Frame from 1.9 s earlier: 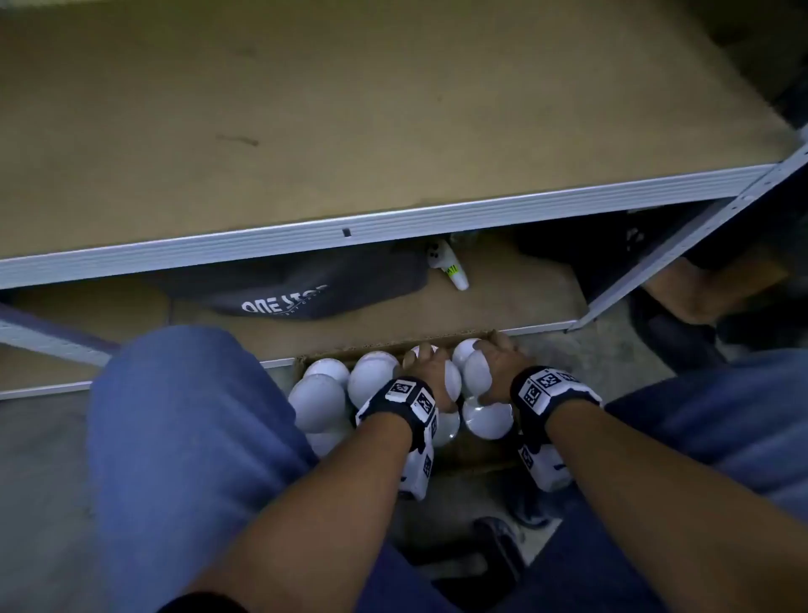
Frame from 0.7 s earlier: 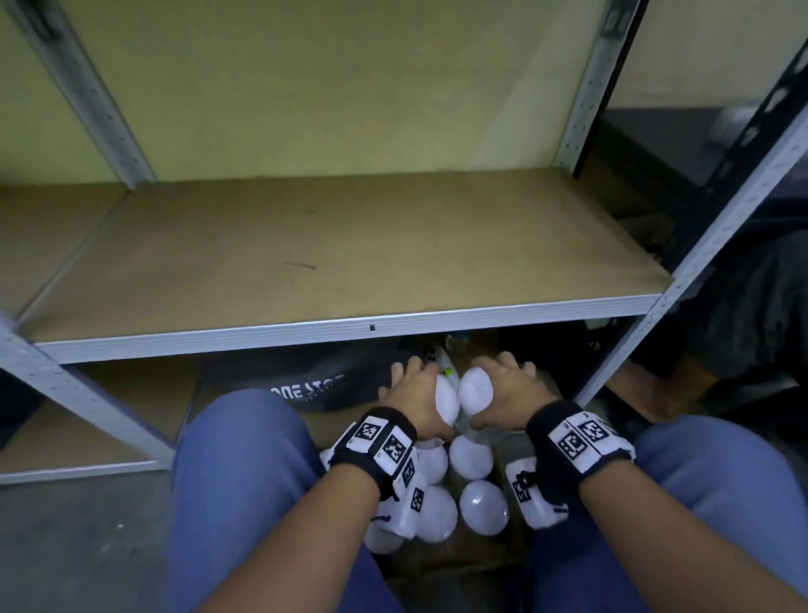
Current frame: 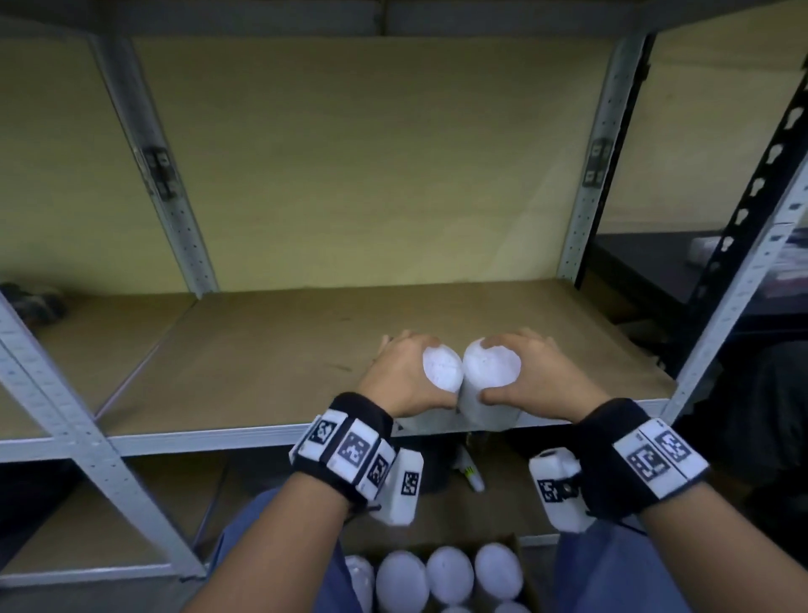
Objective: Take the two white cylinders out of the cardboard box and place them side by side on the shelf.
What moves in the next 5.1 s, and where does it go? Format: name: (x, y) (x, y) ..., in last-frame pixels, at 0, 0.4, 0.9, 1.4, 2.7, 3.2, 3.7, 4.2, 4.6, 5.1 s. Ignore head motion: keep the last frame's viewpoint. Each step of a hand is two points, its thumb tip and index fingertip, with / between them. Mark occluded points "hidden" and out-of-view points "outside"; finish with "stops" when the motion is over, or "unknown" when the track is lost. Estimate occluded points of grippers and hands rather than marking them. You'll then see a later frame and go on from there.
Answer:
white cylinder: (433, 383) (420, 374) (423, 373) (425, 369) (462, 300) (465, 280) (466, 274) (457, 278) stops
white cylinder: (490, 383) (476, 370) (476, 373) (475, 370) (496, 303) (495, 283) (495, 276) stops
left hand: (455, 400)/(442, 344) (444, 379)/(430, 341) (439, 365)/(430, 339) (425, 360)/(430, 349) (457, 290)/(461, 285) (463, 270)/(464, 265) (464, 265)/(467, 260) (449, 294)/(446, 280) (403, 367)/(400, 344) (360, 499)/(354, 482)
right hand: (477, 397)/(479, 346) (462, 375)/(466, 341) (471, 364)/(470, 342) (484, 363)/(471, 354) (505, 295)/(498, 289) (501, 273)/(497, 270) (501, 269)/(496, 260) (478, 302)/(476, 292) (439, 372)/(434, 355) (383, 488)/(382, 468)

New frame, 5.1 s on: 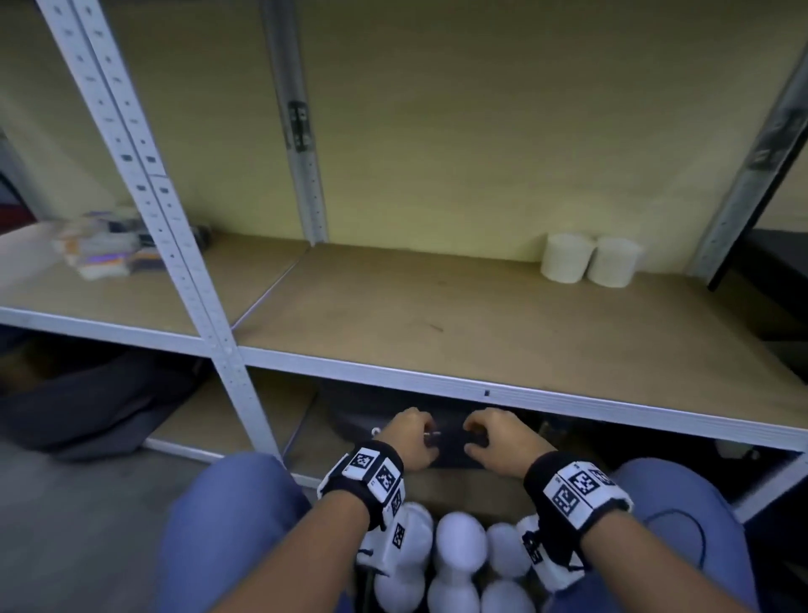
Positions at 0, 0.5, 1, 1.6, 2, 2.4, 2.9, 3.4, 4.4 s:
white cylinder: (412, 531) (413, 523) (413, 519) (419, 497) (423, 463) (445, 386) (471, 341) (474, 334) (485, 311)
white cylinder: (461, 542) (459, 530) (455, 529) (472, 503) (495, 476) (532, 406) (545, 341) (542, 342) (535, 315)
left hand: (439, 449)/(434, 433) (423, 507)/(411, 485) (434, 536)/(413, 504) (443, 504)/(418, 471) (444, 473)/(435, 435) (467, 381)/(459, 338) (501, 332)/(481, 302) (495, 318)/(484, 297) (486, 308)/(492, 294)
right hand: (463, 445)/(463, 427) (448, 514)/(457, 488) (435, 559)/(449, 511) (452, 525)/(468, 476) (480, 495)/(483, 446) (513, 410)/(521, 350) (524, 338)/(539, 300) (524, 329)/(538, 308) (542, 310)/(535, 301)

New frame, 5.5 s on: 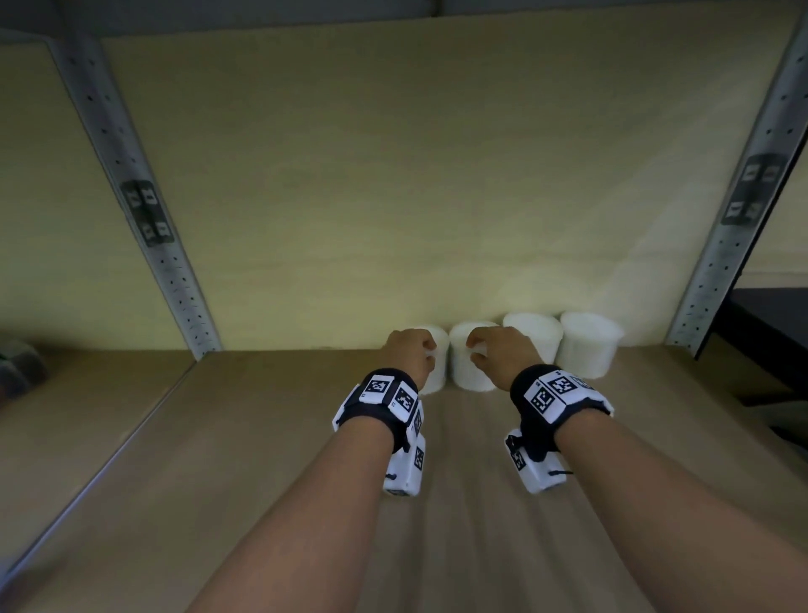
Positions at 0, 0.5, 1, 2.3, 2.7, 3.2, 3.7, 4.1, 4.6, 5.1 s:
left hand: (428, 356)/(430, 346) (428, 344)/(430, 332) (436, 386)/(434, 359) outside outside outside outside outside outside outside
right hand: (478, 350)/(471, 340) (477, 347)/(465, 328) (496, 397)/(489, 370) outside outside outside outside outside outside outside

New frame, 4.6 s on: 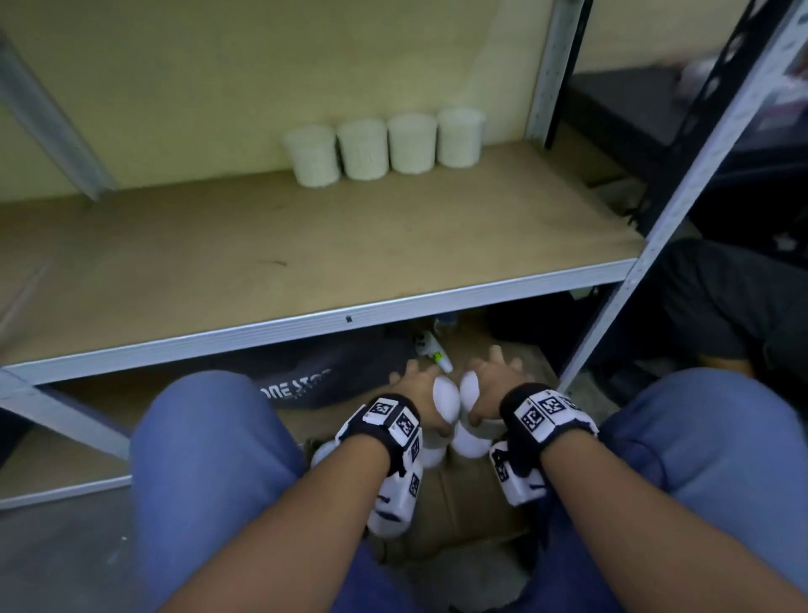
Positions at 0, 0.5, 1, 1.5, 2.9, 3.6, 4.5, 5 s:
white cylinder: (438, 404) (416, 342) (314, 259) (292, 272) (234, 213) (220, 176) stops
white cylinder: (477, 397) (484, 327) (389, 253) (358, 262) (284, 202) (261, 168) (269, 165) (269, 165)
left hand: (452, 435)/(441, 377) (431, 356)/(424, 284) (337, 258)/(313, 206) (315, 271)/(289, 234) (220, 205)/(230, 193) (206, 167)/(213, 159) (249, 166)/(245, 147) (300, 283)/(299, 255)
right hand: (473, 423)/(470, 368) (466, 348)/(459, 277) (362, 260)/(380, 195) (329, 265)/(344, 229) (285, 194)/(275, 183) (261, 157)/(251, 151) (281, 181)/(278, 158) (336, 278)/(332, 249)

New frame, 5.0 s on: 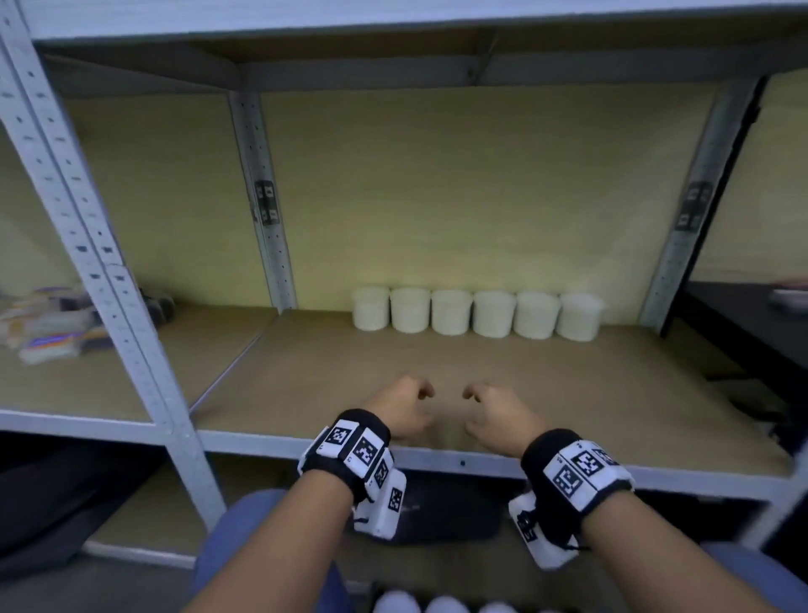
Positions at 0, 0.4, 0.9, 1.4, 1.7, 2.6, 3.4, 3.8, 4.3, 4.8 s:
white cylinder: hidden outside outside outside outside outside (430, 527) (456, 431) (464, 401) (465, 400)
white cylinder: hidden outside outside outside outside outside (494, 534) (522, 440) (519, 404) (519, 406)
left hand: (433, 416)/(434, 390) (429, 512)/(426, 488) outside/(401, 593) outside outside outside/(422, 610) (450, 545)/(442, 473) (476, 436)/(465, 387) (488, 411)/(469, 373) (465, 407)/(468, 387)
right hand: (466, 419)/(463, 391) (459, 530)/(463, 505) outside/(448, 596) outside outside outside (483, 556)/(479, 476) (513, 452)/(510, 405) (505, 408)/(515, 387) (532, 411)/(520, 391)

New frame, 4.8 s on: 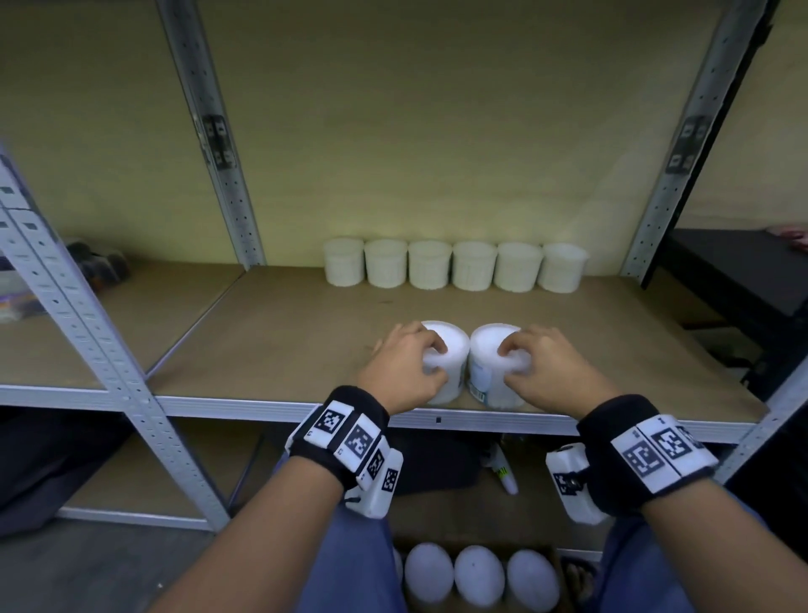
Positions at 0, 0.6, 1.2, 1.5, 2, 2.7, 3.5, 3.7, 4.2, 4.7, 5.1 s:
white cylinder: (441, 361) (451, 351) (500, 319) (516, 307) (525, 294) stops
white cylinder: (497, 365) (508, 358) (549, 327) (561, 315) (568, 296) stops
left hand: (440, 369)/(444, 348) (450, 348)/(461, 333) (499, 312)/(510, 303) (518, 297)/(528, 289) (530, 285)/(539, 277) (542, 314)/(540, 294) (550, 486)/(550, 474) (530, 527)/(527, 517) (504, 575)/(502, 545) (489, 595)/(499, 554) (503, 593)/(503, 546)
right hand: (510, 371)/(499, 350) (519, 359)/(507, 340) (560, 323)/(555, 309) (571, 310)/(570, 298) (582, 288)/(577, 279) (583, 312)/(582, 296) (586, 494)/(585, 488) (572, 532)/(574, 534) (523, 573)/(530, 542) (527, 602)/(520, 553) (530, 580)/(534, 533)

